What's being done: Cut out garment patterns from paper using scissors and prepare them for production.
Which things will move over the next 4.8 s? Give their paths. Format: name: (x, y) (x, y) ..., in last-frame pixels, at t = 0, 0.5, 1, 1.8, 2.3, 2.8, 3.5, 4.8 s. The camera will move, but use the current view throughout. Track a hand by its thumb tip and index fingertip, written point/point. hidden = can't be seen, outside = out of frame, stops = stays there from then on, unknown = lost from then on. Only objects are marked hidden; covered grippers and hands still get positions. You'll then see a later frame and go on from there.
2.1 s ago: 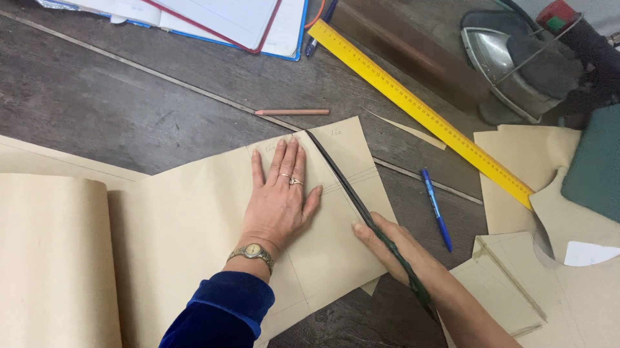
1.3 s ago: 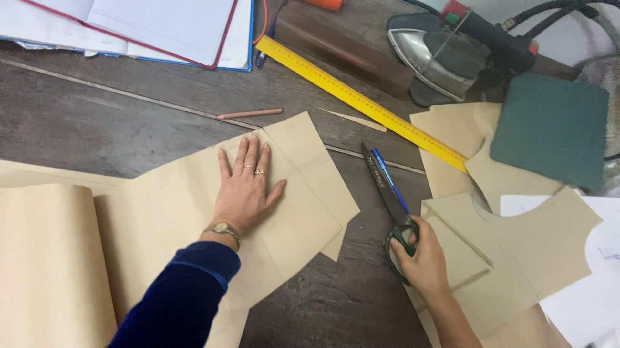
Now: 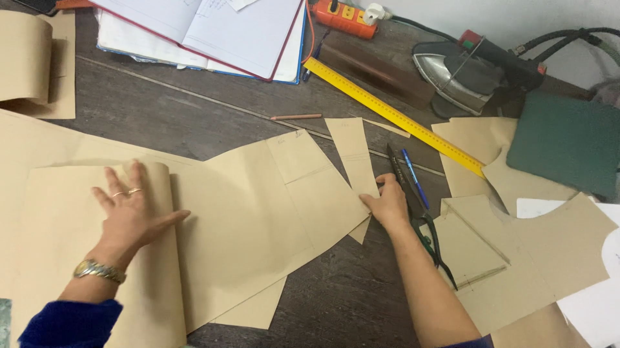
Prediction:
large kraft pattern sheet with rolled end: (199, 237) (171, 206) (143, 145) (208, 173) stops
narrow kraft pattern strip: (354, 161) (346, 173) (365, 180) (379, 193) (343, 205) (364, 195) (373, 215) (379, 221)
narrow kraft pattern strip: (359, 232) (359, 232) (336, 173) (379, 176) (343, 199) (380, 177) stops
left hand: (187, 214)/(132, 162) (81, 144)/(100, 88) (129, 117)/(146, 96) (348, 233)/(339, 207) (321, 246)/(306, 217) (335, 213)/(309, 181) (377, 228)/(371, 193) (380, 229)/(377, 208)
right hand: (363, 196)/(378, 182) (370, 197)/(373, 202) (380, 212)/(388, 215) (363, 232)/(368, 236) (381, 229)/(382, 229) (368, 201)/(372, 200) (391, 220)/(399, 190) (397, 227)/(395, 206)

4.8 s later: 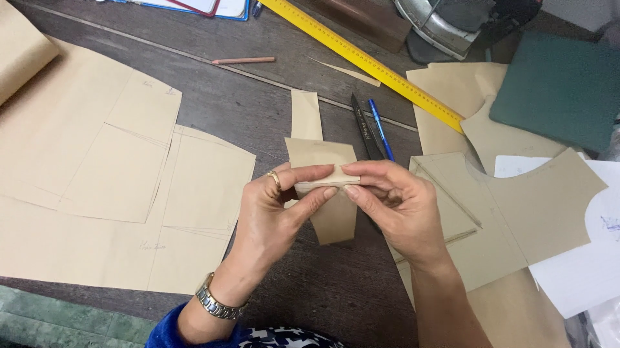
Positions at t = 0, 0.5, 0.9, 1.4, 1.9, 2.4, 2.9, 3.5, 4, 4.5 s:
narrow kraft pattern strip: (327, 186) (328, 188) (327, 190) (328, 192) (328, 190) (330, 195) (329, 191) (335, 198) stops
left hand: (330, 195)/(327, 170) (331, 197)/(328, 172) (328, 197)/(323, 176) (333, 196)/(328, 177) (335, 198)/(329, 176) (333, 196)/(327, 182) (334, 199)/(327, 181) (330, 198)/(325, 186) (323, 196)/(317, 191) (326, 193)/(323, 190)
right hand: (350, 193)/(348, 168) (351, 194)/(350, 173) (352, 194)/(349, 172) (350, 196)/(347, 175) (350, 196)/(348, 180) (350, 196)/(347, 179) (348, 191)/(346, 183) (353, 187)/(353, 181) (354, 188)/(352, 183) (351, 188)/(354, 173)

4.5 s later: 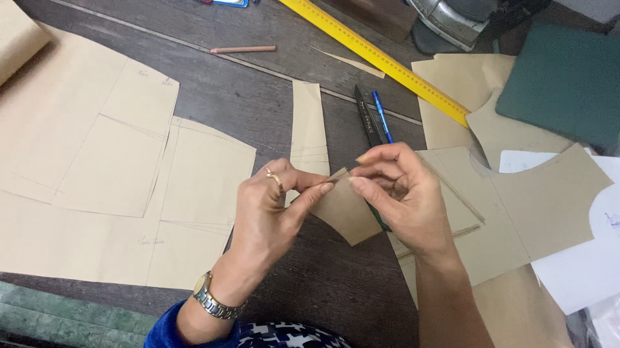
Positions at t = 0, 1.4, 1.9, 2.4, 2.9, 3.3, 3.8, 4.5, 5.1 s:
narrow kraft pattern strip: (341, 196) (331, 221) (335, 213) (337, 215) (349, 189) (350, 198) (340, 181) (336, 201) (347, 163)
left hand: (328, 187)/(325, 184) (324, 198)/(321, 196) (325, 198)/(325, 195) (333, 199)/(328, 192) (335, 193)/(328, 170) (339, 196)/(331, 163) (327, 189)/(311, 153) (320, 182)/(321, 175) (328, 196)/(333, 173)
right hand: (353, 182)/(356, 167) (338, 200)/(339, 201) (343, 197)/(341, 204) (343, 199)/(339, 205) (351, 181)/(346, 187) (353, 189)/(346, 179) (363, 176)/(360, 176) (373, 174)/(380, 153) (356, 195)/(357, 173)

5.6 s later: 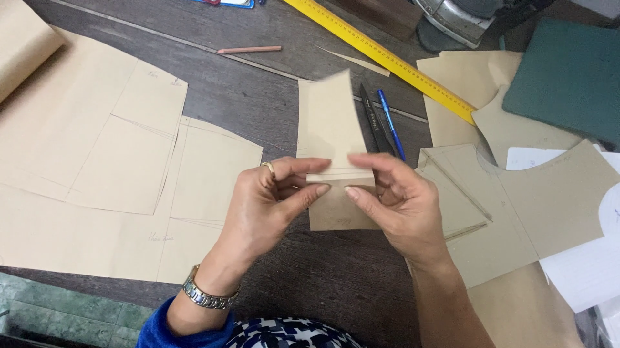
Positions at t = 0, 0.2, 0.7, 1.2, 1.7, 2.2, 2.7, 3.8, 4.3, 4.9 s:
narrow kraft pattern strip: (339, 164) (335, 165) (334, 166) (332, 164) (318, 173) (331, 158) (332, 153) (341, 157) (325, 161) (324, 162)
narrow kraft pattern strip: (302, 97) (302, 97) (302, 97) (302, 97) (302, 97) (302, 97) (302, 97) (310, 142) (225, 116) (225, 116)
left hand: (327, 192)/(328, 165) (325, 189)/(328, 171) (336, 191)/(336, 177) (334, 189)/(332, 180) (311, 186)/(310, 174) (328, 170)/(329, 162) (327, 166)/(330, 160) (307, 119)/(299, 118) (317, 180)/(319, 168) (319, 175)/(319, 173)
right hand: (350, 192)/(351, 161) (351, 189)/(349, 172) (346, 197)/(347, 176) (350, 190)/(355, 179) (333, 186)/(333, 173) (347, 172)/(345, 161) (346, 169)/(346, 160) (353, 172)/(355, 161) (335, 173)/(333, 163) (335, 173)/(334, 169)

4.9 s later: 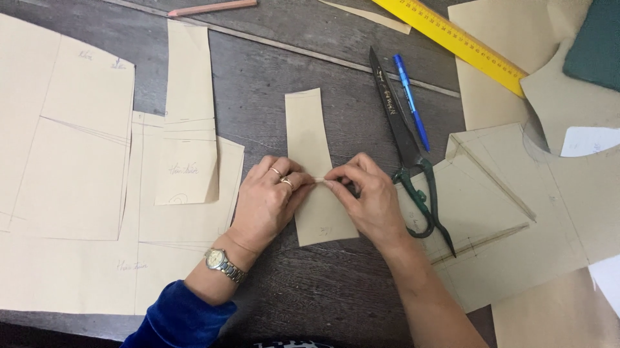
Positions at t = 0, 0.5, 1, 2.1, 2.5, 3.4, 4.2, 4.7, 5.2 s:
left hand: (309, 185)/(309, 183) (296, 182)/(293, 177) (295, 174)/(292, 173) (293, 175)/(293, 175) (293, 178)/(292, 177) (293, 181)/(289, 181) stops

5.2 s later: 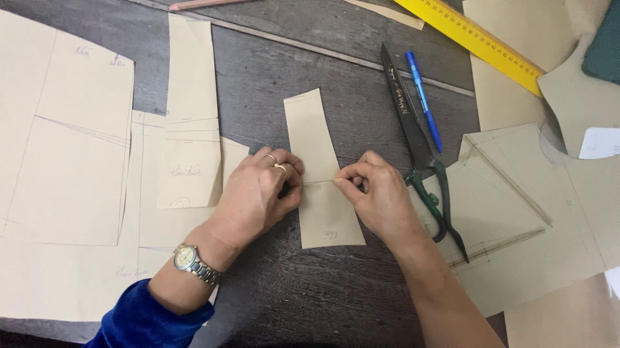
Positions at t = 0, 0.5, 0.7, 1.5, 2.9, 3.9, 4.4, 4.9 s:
left hand: (301, 189)/(292, 190) (299, 187)/(292, 190) (298, 187)/(293, 190) (299, 187)/(293, 189) (314, 218)/(312, 205) (320, 232)/(321, 188) stops
right hand: (341, 180)/(340, 176) (342, 181)/(341, 175) (341, 183)/(341, 177) (341, 183)/(339, 176) (336, 181)/(337, 180) (334, 181)/(338, 181) (358, 187)/(354, 181) (338, 189)/(340, 190)

